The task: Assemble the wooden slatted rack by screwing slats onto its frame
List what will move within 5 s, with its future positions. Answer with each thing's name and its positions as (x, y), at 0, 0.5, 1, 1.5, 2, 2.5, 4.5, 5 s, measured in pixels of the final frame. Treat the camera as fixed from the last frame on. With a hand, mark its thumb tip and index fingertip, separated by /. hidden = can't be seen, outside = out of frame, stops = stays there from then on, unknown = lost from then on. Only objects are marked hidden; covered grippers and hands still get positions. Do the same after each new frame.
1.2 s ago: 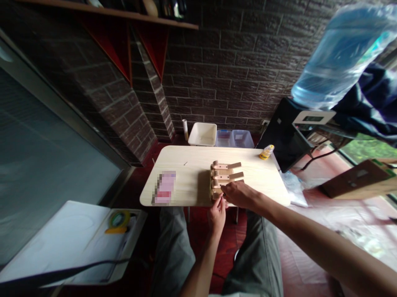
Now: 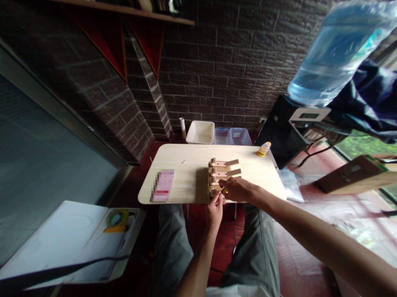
left hand: (221, 197)/(221, 192) (222, 197)/(221, 193) (223, 197)/(221, 193) (220, 206)/(213, 205) (217, 197)/(219, 199) (218, 197)/(220, 198) (220, 206)/(216, 209) (223, 198)/(217, 190)

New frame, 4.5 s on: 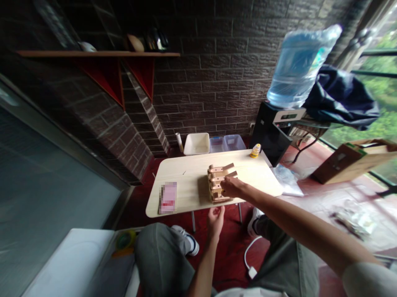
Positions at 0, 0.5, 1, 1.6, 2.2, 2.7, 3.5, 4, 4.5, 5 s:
left hand: (223, 205)/(219, 208) (224, 197)/(218, 191) (223, 198)/(217, 193) (222, 198)/(223, 201) (204, 187)/(204, 190) (202, 187)/(200, 183) (208, 187)/(204, 180) (208, 184)/(203, 181) (206, 184)/(202, 181) (207, 186)/(206, 183)
right hand: (225, 192)/(226, 188) (227, 190)/(226, 187) (225, 190)/(222, 185) (222, 189)/(221, 188) (207, 185)/(207, 182) (202, 178)/(202, 175) (207, 178)/(208, 176) (206, 178)/(208, 176) stops

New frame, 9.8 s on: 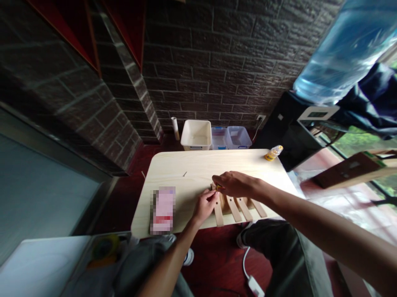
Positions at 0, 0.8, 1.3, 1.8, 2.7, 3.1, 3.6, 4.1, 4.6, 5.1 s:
left hand: (218, 194)/(220, 197) (218, 194)/(220, 195) (218, 195)/(218, 189) (218, 193)/(220, 194) (218, 194)/(219, 198) stops

